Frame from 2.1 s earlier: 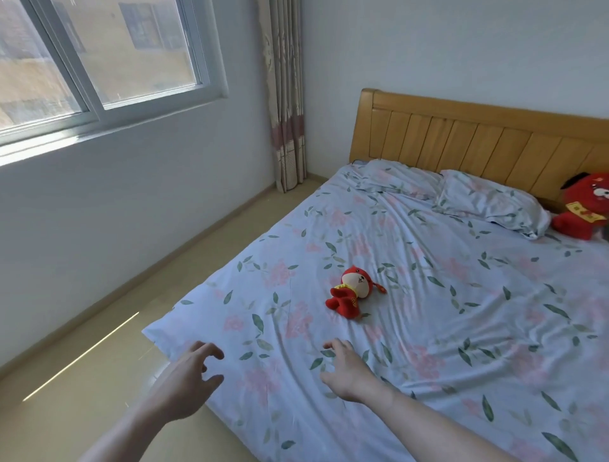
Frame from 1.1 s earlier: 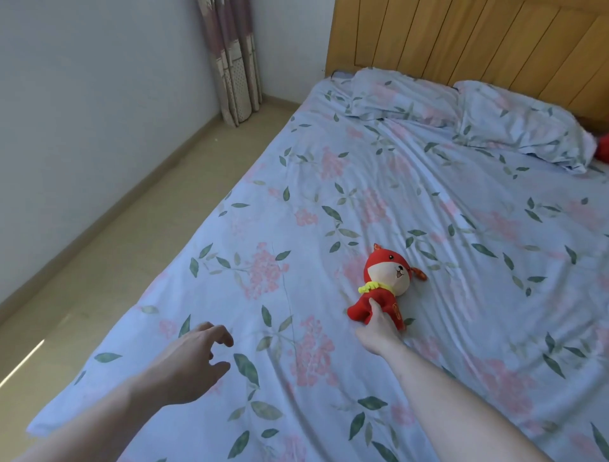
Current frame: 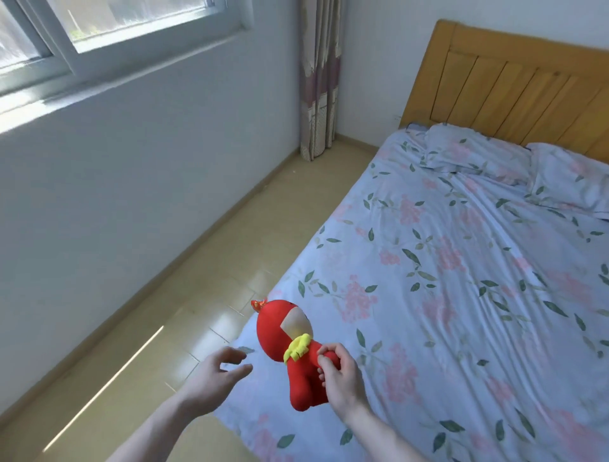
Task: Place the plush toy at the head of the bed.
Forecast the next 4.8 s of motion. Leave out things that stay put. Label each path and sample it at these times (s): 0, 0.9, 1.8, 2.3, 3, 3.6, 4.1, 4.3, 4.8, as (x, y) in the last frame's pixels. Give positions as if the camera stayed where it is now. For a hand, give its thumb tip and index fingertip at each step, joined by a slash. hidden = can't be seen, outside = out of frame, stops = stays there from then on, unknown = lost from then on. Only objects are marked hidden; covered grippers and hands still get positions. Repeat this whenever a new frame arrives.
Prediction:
small red plush dog with yellow scarf: (296, 350) (167, 256) (228, 164) (282, 133) (344, 97) (392, 92) (415, 102) (421, 112) (428, 119)
left hand: (250, 366)/(247, 358) (131, 219)/(128, 224) (214, 130)/(223, 113) (274, 99)/(283, 87) (344, 66)/(346, 59) (395, 66)/(397, 58) (419, 79)/(426, 73) (425, 90)/(433, 85) (433, 100)/(436, 90)
right hand: (321, 360)/(318, 359) (152, 272)/(163, 244) (251, 158)/(268, 152) (308, 131)/(324, 126) (378, 92)/(388, 90) (418, 83)/(428, 84) (438, 88)/(447, 89) (445, 93)/(453, 95) (443, 104)/(450, 106)

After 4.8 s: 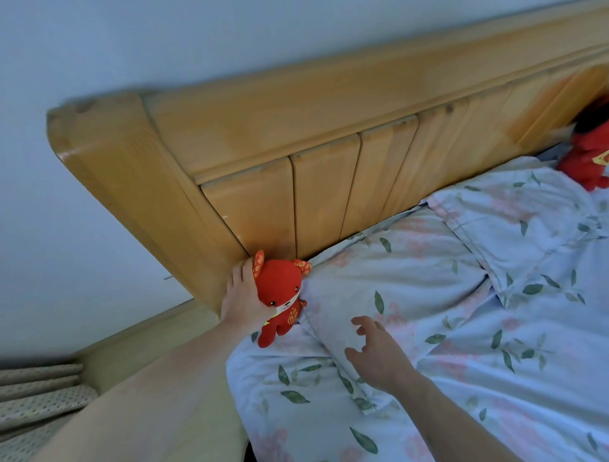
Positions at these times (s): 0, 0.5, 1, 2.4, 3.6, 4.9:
left hand: (285, 308)/(254, 260) (271, 357)/(272, 322) outside unknown
right hand: (347, 347)/(352, 318) (366, 383)/(369, 346) outside unknown

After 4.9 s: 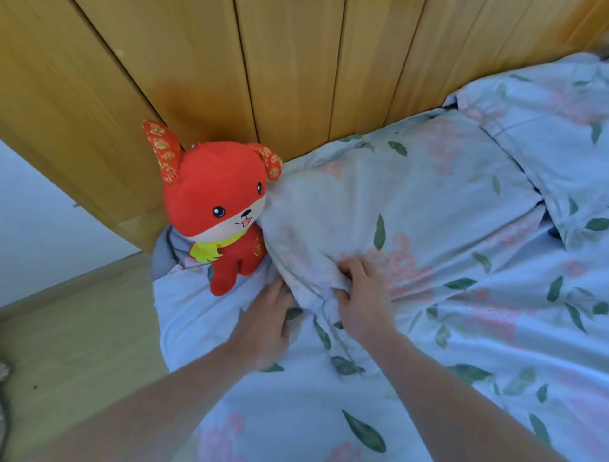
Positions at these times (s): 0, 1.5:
left hand: (289, 321)/(301, 292) (228, 424)/(205, 369)
right hand: (340, 288)/(340, 274) outside

